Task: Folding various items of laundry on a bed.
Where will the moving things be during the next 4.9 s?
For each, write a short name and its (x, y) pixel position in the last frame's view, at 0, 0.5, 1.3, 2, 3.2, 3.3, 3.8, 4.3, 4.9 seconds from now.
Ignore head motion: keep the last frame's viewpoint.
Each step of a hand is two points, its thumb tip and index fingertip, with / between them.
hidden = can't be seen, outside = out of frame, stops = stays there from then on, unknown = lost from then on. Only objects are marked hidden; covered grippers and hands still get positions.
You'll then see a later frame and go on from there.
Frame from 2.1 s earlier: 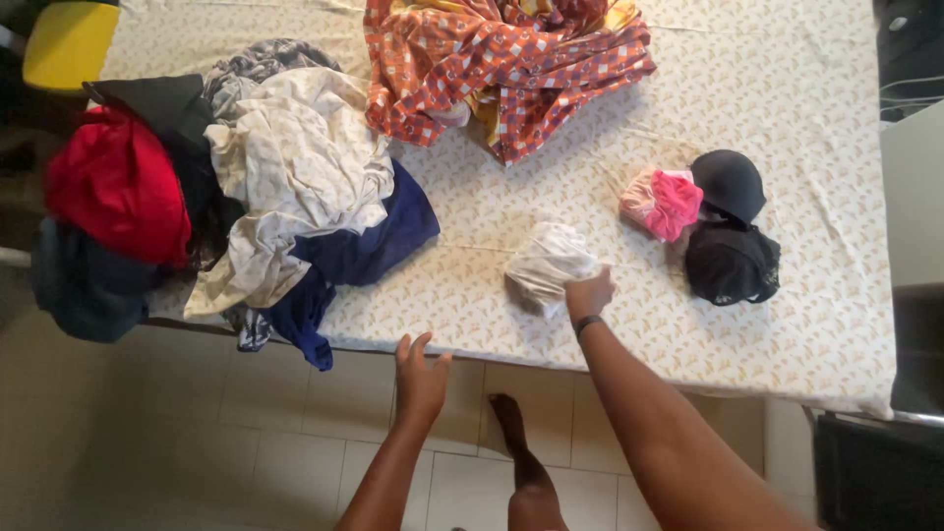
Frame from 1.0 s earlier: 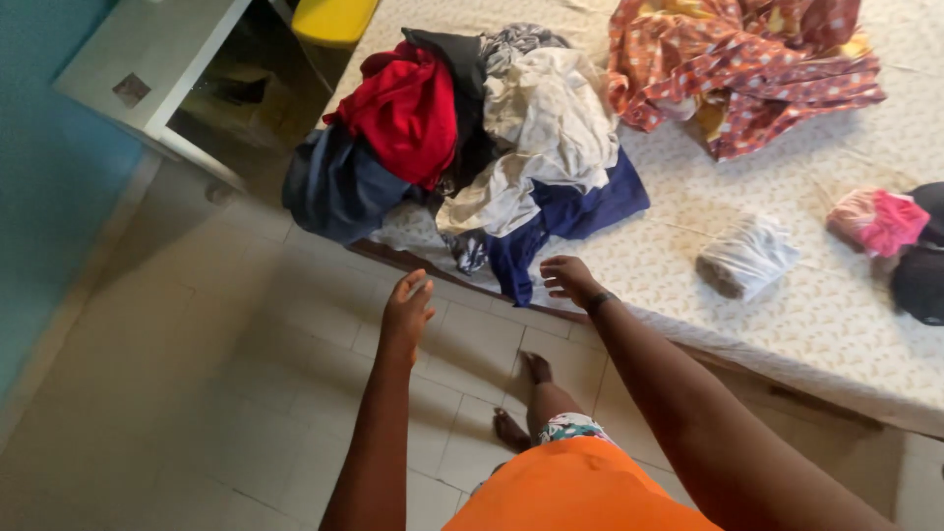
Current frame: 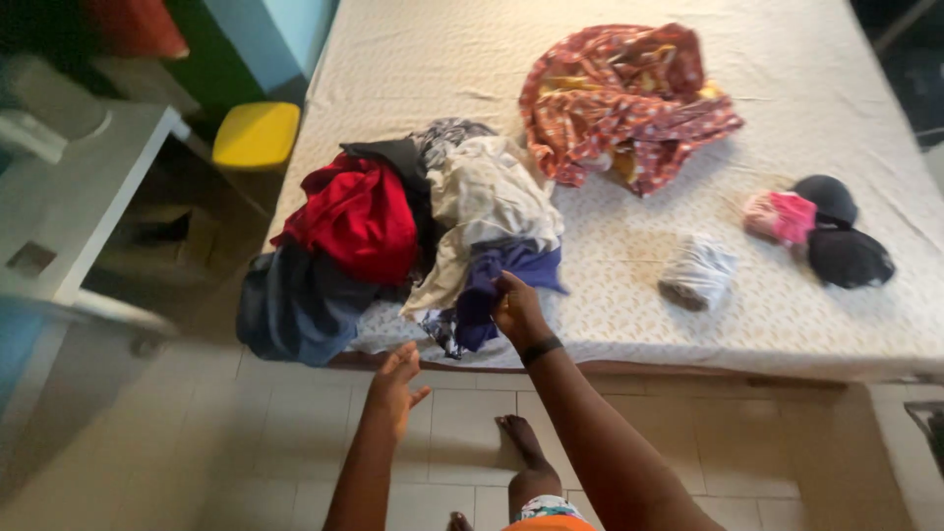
navy blue shirt: (501, 283) (486, 345) (717, 462) (823, 451) (791, 405) (783, 405) (700, 409) (784, 482) (721, 463)
left hand: (414, 355)/(416, 345) (477, 327)/(488, 316) (670, 385)/(704, 388) (726, 391)/(727, 388) (851, 339)/(913, 373) (846, 340)/(917, 371) (673, 277)/(681, 283) (796, 430)/(788, 413) (822, 487)/(808, 416)
right hand: (503, 276)/(501, 280) (511, 395)/(495, 386) (790, 519)/(764, 494) outside (872, 449)/(862, 429) (824, 444)/(813, 419) (884, 446)/(860, 417) (898, 419)/(893, 406) (851, 440)/(841, 429)

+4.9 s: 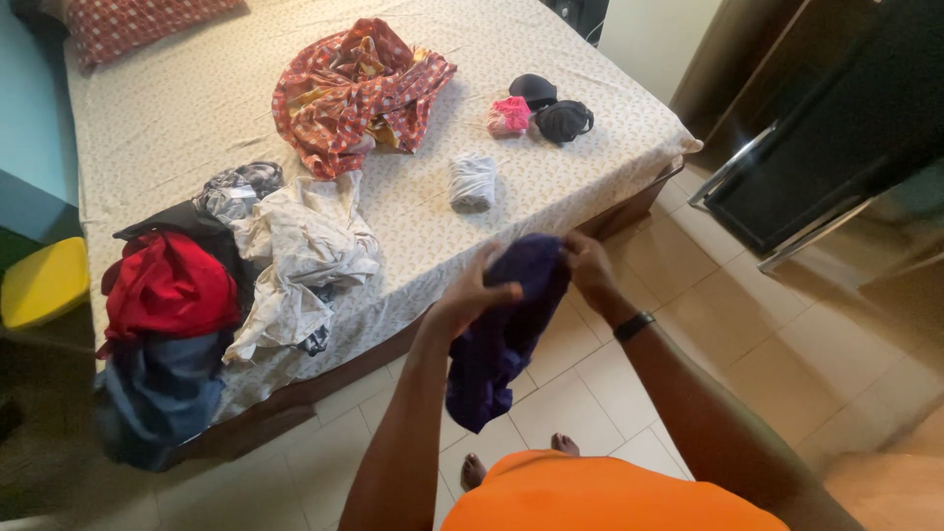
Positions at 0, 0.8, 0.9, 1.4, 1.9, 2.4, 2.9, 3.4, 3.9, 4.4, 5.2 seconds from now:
navy blue shirt: (504, 324) (522, 337) (526, 323) (527, 311) (529, 322) (538, 303) (562, 300) (606, 292) (597, 260) (538, 251) (512, 225)
left hand: (512, 285)/(501, 250) (505, 301)/(511, 297) (492, 267)/(505, 268) (503, 273)/(517, 270) (503, 266)/(511, 251) (494, 257)/(503, 255) (545, 234)/(554, 232) (578, 276)/(575, 266) (546, 253)/(538, 252) (534, 201)/(537, 186) (478, 175)/(488, 187)
right hand: (549, 253)/(543, 250) (544, 256)/(531, 256) (540, 283)/(527, 261) (560, 243)/(540, 243) (558, 261)/(532, 254) (561, 242)/(540, 242) (597, 230)/(583, 225) (654, 220)/(631, 215) (693, 156)/(681, 149) (553, 198)/(560, 195) (499, 169)/(486, 172)

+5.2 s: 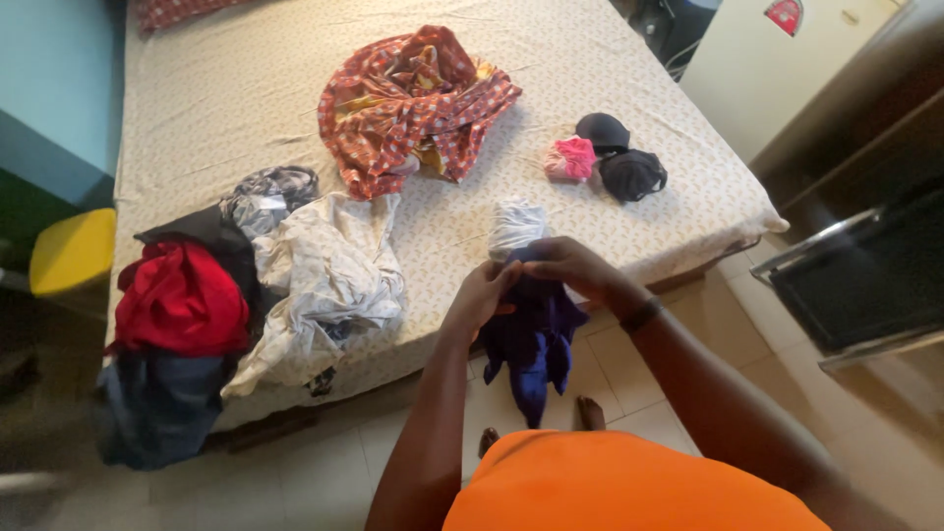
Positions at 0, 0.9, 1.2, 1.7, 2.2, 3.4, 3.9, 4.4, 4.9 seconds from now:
navy blue shirt: (531, 327) (543, 295) (566, 301) (560, 297) (565, 295) (509, 304) (533, 275) (584, 252) (562, 232)
left hand: (505, 259)/(514, 268) (511, 266)/(516, 269) (544, 281)/(546, 264) (543, 262)/(557, 252) (532, 239)/(556, 243) (480, 228)/(495, 231) (490, 258)/(485, 222) (506, 220)/(513, 213) (452, 266)/(448, 270)
right hand: (528, 268)/(513, 264) (556, 249)/(549, 236) (592, 231)/(574, 232) (570, 255)/(549, 254) (578, 252)/(573, 236) (572, 225)/(567, 204) (548, 209)/(537, 199) (626, 160)/(612, 152) (673, 114)/(663, 111)

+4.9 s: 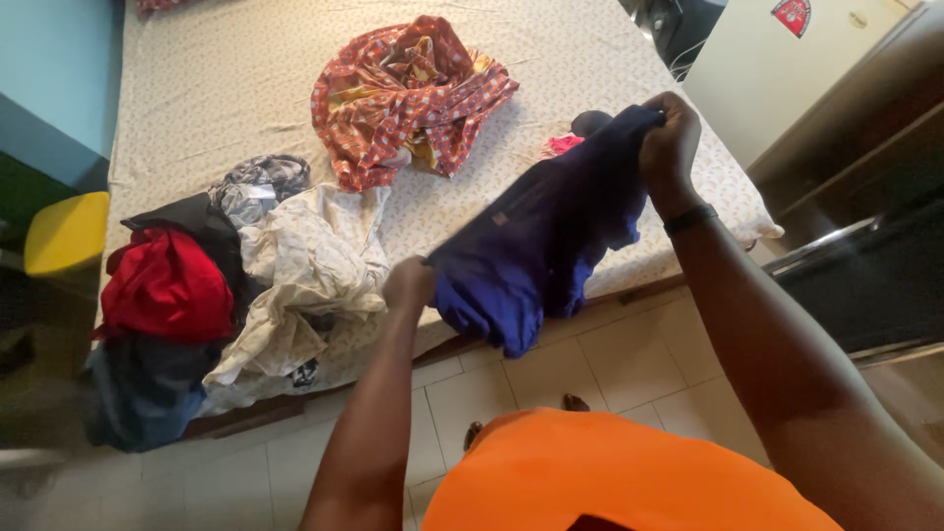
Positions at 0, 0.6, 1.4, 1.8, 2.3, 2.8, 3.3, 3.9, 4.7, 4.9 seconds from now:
navy blue shirt: (538, 236) (401, 256) (386, 284) (371, 250) (396, 269) (447, 278) (428, 269) (406, 272) (442, 263) (436, 254)
left hand: (430, 264)/(426, 268) (344, 152)/(395, 152) (291, 219)/(317, 202) (295, 228)/(314, 212) (303, 239)/(312, 224) (360, 249)/(372, 238) (386, 233)/(407, 224) (292, 179)/(301, 161) (326, 249)/(318, 246) (336, 215)/(339, 201)
right hand: (652, 120)/(642, 117) (516, 274)/(499, 263) (447, 151)/(425, 144) (456, 258)/(450, 256) (490, 226)/(476, 230) (511, 208)/(499, 208) (483, 230)/(479, 203) (523, 223)/(525, 205) (509, 194)/(503, 194) (516, 174)/(513, 173)

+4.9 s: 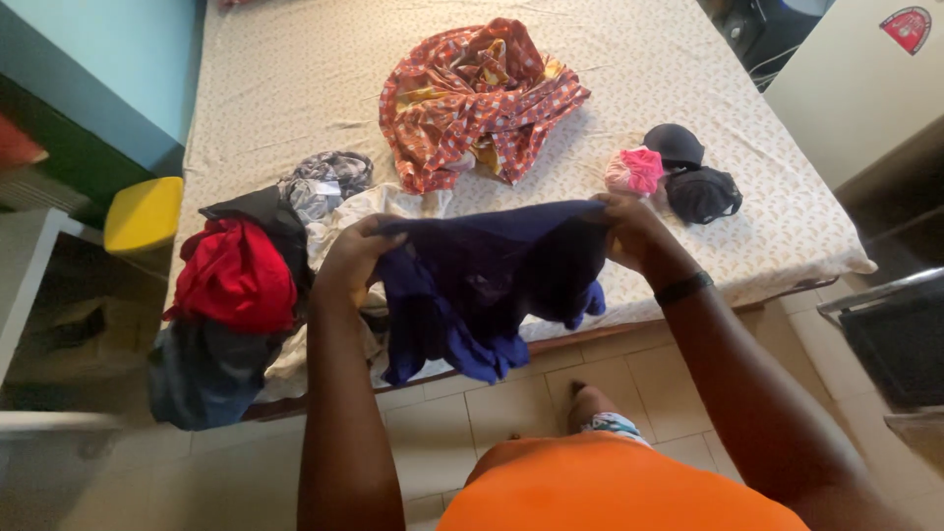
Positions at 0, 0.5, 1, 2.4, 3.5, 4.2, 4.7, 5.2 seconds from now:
navy blue shirt: (494, 283) (470, 197) (461, 231) (468, 222) (481, 243) (492, 251) (491, 242) (489, 242)
left hand: (403, 242)/(407, 228) (395, 109)/(381, 100) (433, 249)/(436, 250) (483, 256)/(480, 253) (519, 297)/(520, 293) (483, 308)/(491, 306) (508, 307)/(511, 306) (519, 254)/(517, 249)
right hand: (586, 210)/(582, 209) (540, 100)/(539, 95) (516, 214)/(515, 216) (505, 238)/(497, 233) (551, 240)/(557, 235) (629, 246)/(641, 241) (541, 229)/(540, 225) (551, 214)/(553, 205)

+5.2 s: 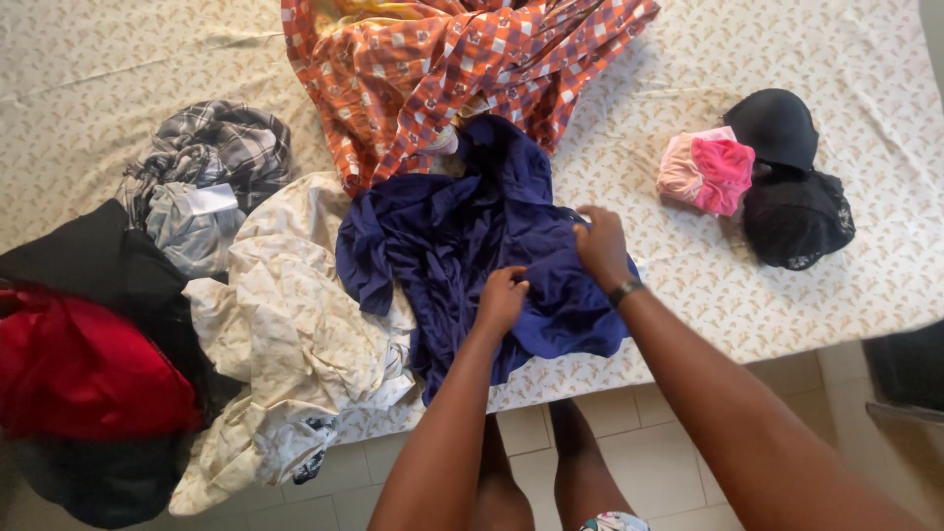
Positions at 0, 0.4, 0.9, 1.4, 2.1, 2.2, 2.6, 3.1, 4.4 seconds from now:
left hand: (526, 284)/(522, 269) (427, 304)/(424, 296) (456, 322)/(447, 327) (455, 285)/(463, 283) (490, 311)/(475, 304) (491, 315)/(473, 302) (479, 308)/(470, 296) (463, 307)/(450, 289) (476, 303)/(467, 271)
right hand: (575, 227)/(581, 211) (578, 209)/(587, 208) (595, 206)/(603, 212) (531, 229)/(523, 223) (548, 269)/(546, 261) (577, 258)/(577, 248) (632, 266)/(643, 255) (552, 230)/(557, 219) (545, 260)/(547, 258)

